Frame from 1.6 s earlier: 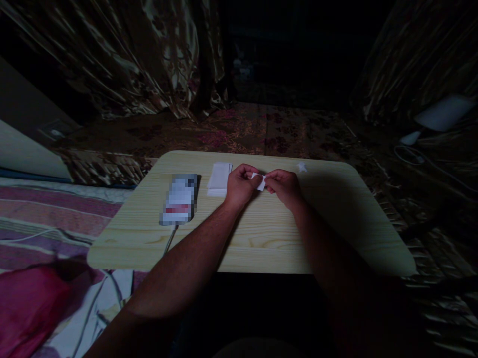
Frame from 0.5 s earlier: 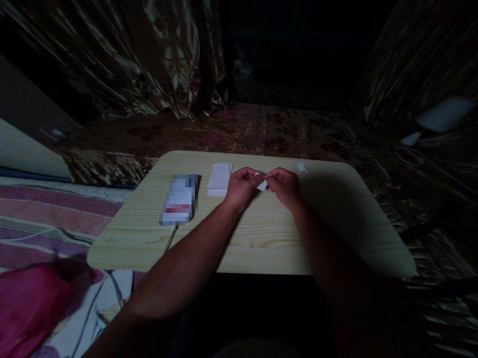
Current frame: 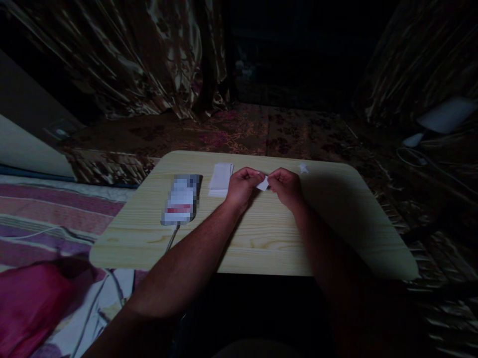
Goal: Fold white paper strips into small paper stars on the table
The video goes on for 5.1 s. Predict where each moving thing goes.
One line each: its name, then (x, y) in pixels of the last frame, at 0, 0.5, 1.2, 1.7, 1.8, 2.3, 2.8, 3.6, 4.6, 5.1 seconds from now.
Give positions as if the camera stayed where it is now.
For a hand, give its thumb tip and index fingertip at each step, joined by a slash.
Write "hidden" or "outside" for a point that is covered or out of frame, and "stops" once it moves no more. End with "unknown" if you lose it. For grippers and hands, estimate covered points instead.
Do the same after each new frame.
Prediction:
left hand: (265, 176)/(260, 175) (263, 175)/(258, 176) (263, 175)/(258, 177) (262, 175)/(259, 178) (263, 175)/(259, 178) (266, 177)/(259, 183) stops

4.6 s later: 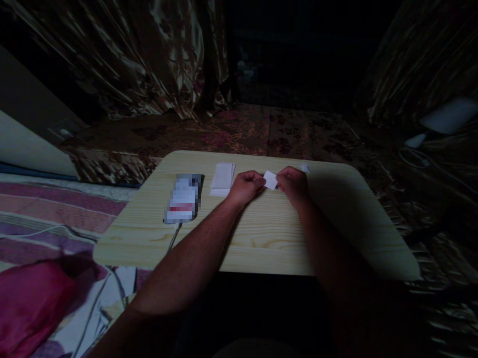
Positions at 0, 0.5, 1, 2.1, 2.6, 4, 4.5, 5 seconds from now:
right hand: (279, 178)/(279, 178) (279, 178)/(279, 178) (277, 177)/(277, 178) (270, 182)/(270, 183) (274, 179)/(274, 180) stops

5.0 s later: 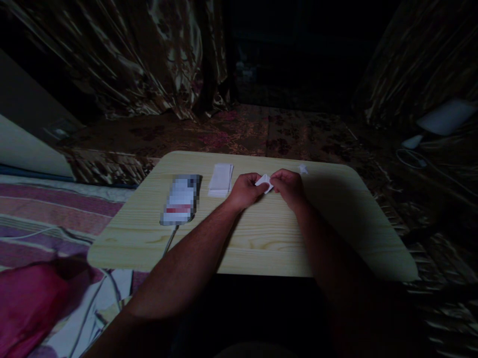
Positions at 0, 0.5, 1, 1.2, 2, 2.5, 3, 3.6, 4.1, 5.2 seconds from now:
left hand: (270, 186)/(264, 188) (271, 188)/(266, 190) (271, 190)/(266, 191) (271, 191)/(266, 192) (269, 188)/(265, 189) (268, 185)/(262, 187) (266, 183)/(260, 185) (263, 176)/(260, 177) (265, 177)/(259, 179) (268, 182)/(262, 182)

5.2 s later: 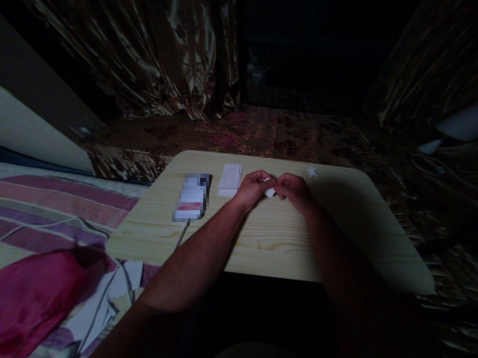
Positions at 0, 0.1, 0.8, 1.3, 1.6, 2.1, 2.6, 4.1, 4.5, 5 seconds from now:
folded white paper: (270, 190) (270, 190) (270, 191) (271, 193) (270, 192) (270, 186) (268, 184) (271, 184) (276, 182) (276, 184)
left hand: (278, 183)/(272, 183) (277, 184)/(272, 183) (276, 182)/(271, 182) (277, 185)/(272, 185) (276, 183)/(271, 183) (271, 176)/(271, 173) (268, 175)/(267, 173) (274, 180)/(270, 178) stops
right hand: (274, 188)/(278, 188) (274, 188)/(278, 189) (275, 189)/(278, 190) (274, 188)/(277, 189) (274, 186)/(277, 189) (277, 183)/(279, 186) (276, 185)/(275, 180) (272, 186)/(277, 178) (280, 180)/(279, 173) (281, 182)/(279, 180)

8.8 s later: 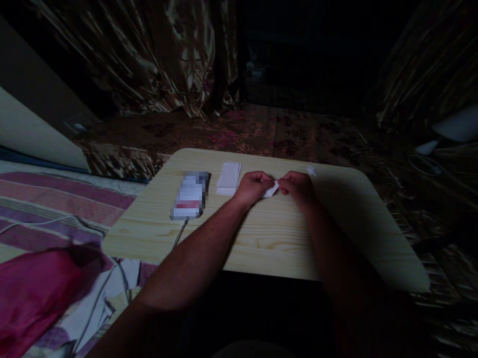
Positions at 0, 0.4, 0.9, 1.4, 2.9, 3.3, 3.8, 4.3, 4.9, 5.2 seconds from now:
folded white paper: (272, 189) (272, 188) (273, 188) (276, 180) (279, 180) (279, 181) (273, 187) (271, 188) (274, 188) (270, 185)
left hand: (276, 182)/(271, 185) (275, 182)/(271, 184) (275, 181)/(271, 183) (274, 181)/(270, 181) (279, 182)/(272, 179) (276, 181)/(270, 177) (272, 175)/(267, 171) (271, 174)/(267, 172) (277, 187)/(273, 176) (271, 185)/(273, 185)
right hand: (279, 181)/(281, 185) (280, 181)/(282, 184) (280, 181)/(282, 184) (283, 176)/(284, 179) (282, 177)/(282, 178) (281, 177)/(282, 177) (277, 185)/(274, 172) (274, 184)/(275, 177) (280, 177)/(282, 181) (274, 184)/(276, 179)

